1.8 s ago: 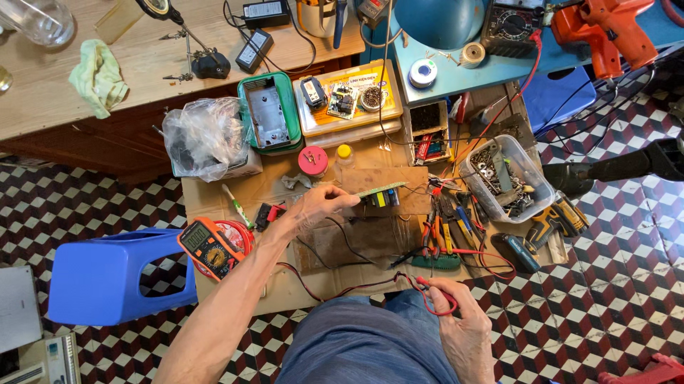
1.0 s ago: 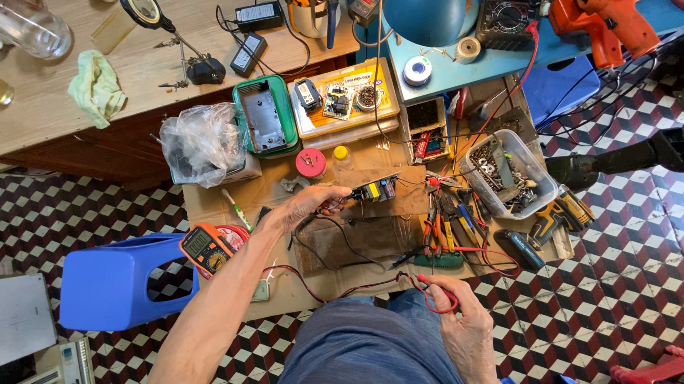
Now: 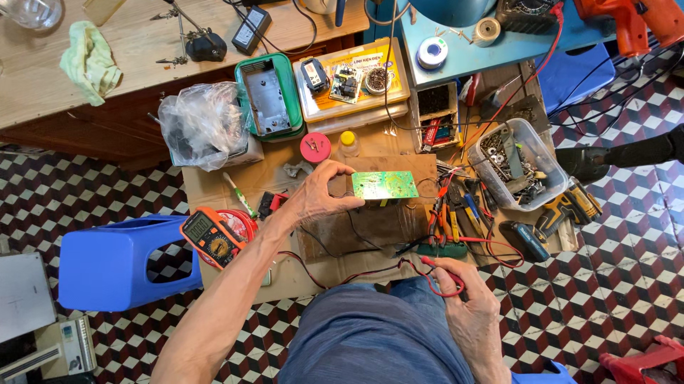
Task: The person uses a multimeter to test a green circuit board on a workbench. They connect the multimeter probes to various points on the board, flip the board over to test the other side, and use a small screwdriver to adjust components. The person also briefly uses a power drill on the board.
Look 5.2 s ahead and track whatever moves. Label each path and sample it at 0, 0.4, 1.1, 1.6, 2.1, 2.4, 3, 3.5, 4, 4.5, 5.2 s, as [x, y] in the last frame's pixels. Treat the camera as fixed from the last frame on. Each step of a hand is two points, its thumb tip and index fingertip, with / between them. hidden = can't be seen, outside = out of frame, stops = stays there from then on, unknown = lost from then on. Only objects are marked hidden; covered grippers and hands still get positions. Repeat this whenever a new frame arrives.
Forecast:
red multimeter probe: [436, 266] [436, 267] [436, 267] [428, 264] [427, 268] [409, 285] [368, 292] [383, 283] [423, 247] [438, 257] [486, 246]
black multimeter probe: [409, 245] [409, 245] [409, 245] [409, 245] [409, 245] [409, 245] [409, 245] [409, 245] [409, 245] [410, 256] [410, 272]
left hand: [358, 205]/[349, 173] [357, 210]/[352, 173] [358, 208]/[351, 169] [356, 209]/[349, 169] [376, 247]/[373, 245] [416, 297]/[403, 292] [390, 298]/[384, 291] [373, 303]/[380, 297] [386, 318]/[382, 309] [423, 289]/[412, 248] [420, 277]/[418, 266]
right hand: [439, 272]/[438, 260] [440, 273]/[440, 262] [440, 273]/[441, 262] [432, 271]/[432, 260] [431, 279]/[434, 268] [416, 308]/[419, 297] [384, 325]/[381, 310] [407, 319]/[398, 300] [444, 270]/[435, 253] [480, 271]/[464, 265] [526, 259]/[515, 249]

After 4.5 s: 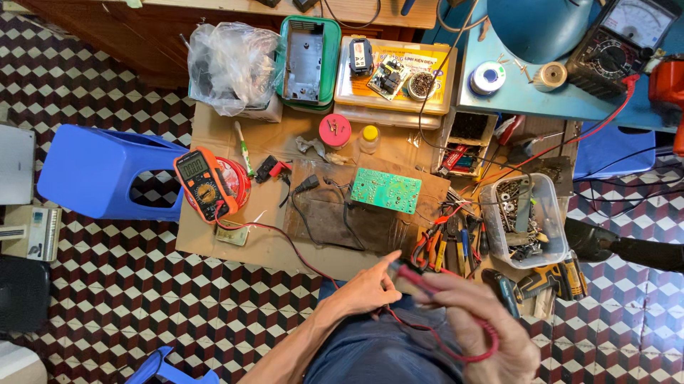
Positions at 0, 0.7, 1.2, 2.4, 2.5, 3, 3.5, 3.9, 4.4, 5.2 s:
red multimeter probe: [419, 281] [470, 286] [445, 209] [441, 199] stops
black multimeter probe: [383, 272] [385, 290] [385, 220] [407, 176] stops
left hand: [395, 297]/[399, 254] [396, 286]/[398, 275] [385, 223]/[386, 208] [409, 218]/[399, 207] stops
right hand: [455, 309]/[441, 298] [505, 313]/[498, 300] [451, 223]/[451, 212] [448, 211]/[449, 200] stops

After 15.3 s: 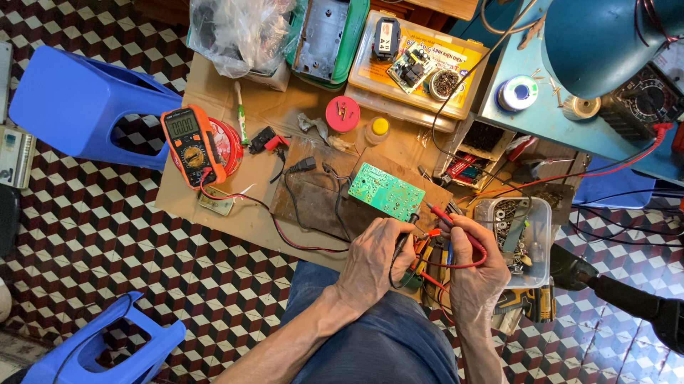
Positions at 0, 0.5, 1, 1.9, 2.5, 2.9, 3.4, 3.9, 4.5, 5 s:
red multimeter probe: [444, 217] [440, 217] [443, 216] [436, 220] [436, 216] [432, 213] [434, 213] [407, 240] [348, 257] [305, 191]
black multimeter probe: [406, 230] [387, 235] [384, 232] [364, 188] [376, 192] [377, 192] [376, 194] [371, 214] [331, 237] [330, 214]
left hand: [412, 242]/[406, 229] [395, 244]/[388, 231] [390, 240]/[382, 226] [366, 196]/[362, 183] [376, 200]/[374, 187] [377, 201]/[375, 188] [376, 202]/[375, 189] [372, 222]/[372, 207] [329, 248]/[341, 234] [298, 199]/[308, 184]
right hand: [458, 231]/[457, 218] [456, 231]/[454, 218] [458, 231]/[458, 218] [443, 235]/[448, 223] [443, 230]/[447, 220] [439, 226]/[444, 217] [440, 227]/[444, 217] [421, 247]/[427, 237] [337, 256]/[342, 244] [334, 263]/[349, 244]

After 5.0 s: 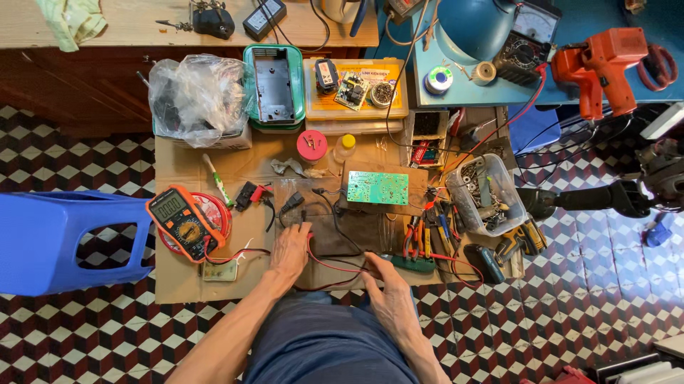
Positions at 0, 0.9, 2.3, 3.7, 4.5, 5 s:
green circuit board: [377, 188] [377, 188] hidden [398, 175] [408, 181] [421, 161]
red multimeter probe: [308, 233] [321, 206] hidden hidden hidden hidden
black multimeter probe: [346, 234] [331, 199] hidden hidden hidden hidden
blue desk lamp: [474, 23] [474, 23] outside [493, 21] stops
left hand: [304, 243]/[308, 226] [305, 196]/[296, 206] outside [410, 167]/[395, 132] [408, 194]/[420, 154] [428, 167]/[436, 127]
right hand: [365, 275]/[370, 254] [413, 238]/[413, 228] outside [486, 165]/[479, 161] [474, 173]/[470, 166] [475, 154]/[472, 140]

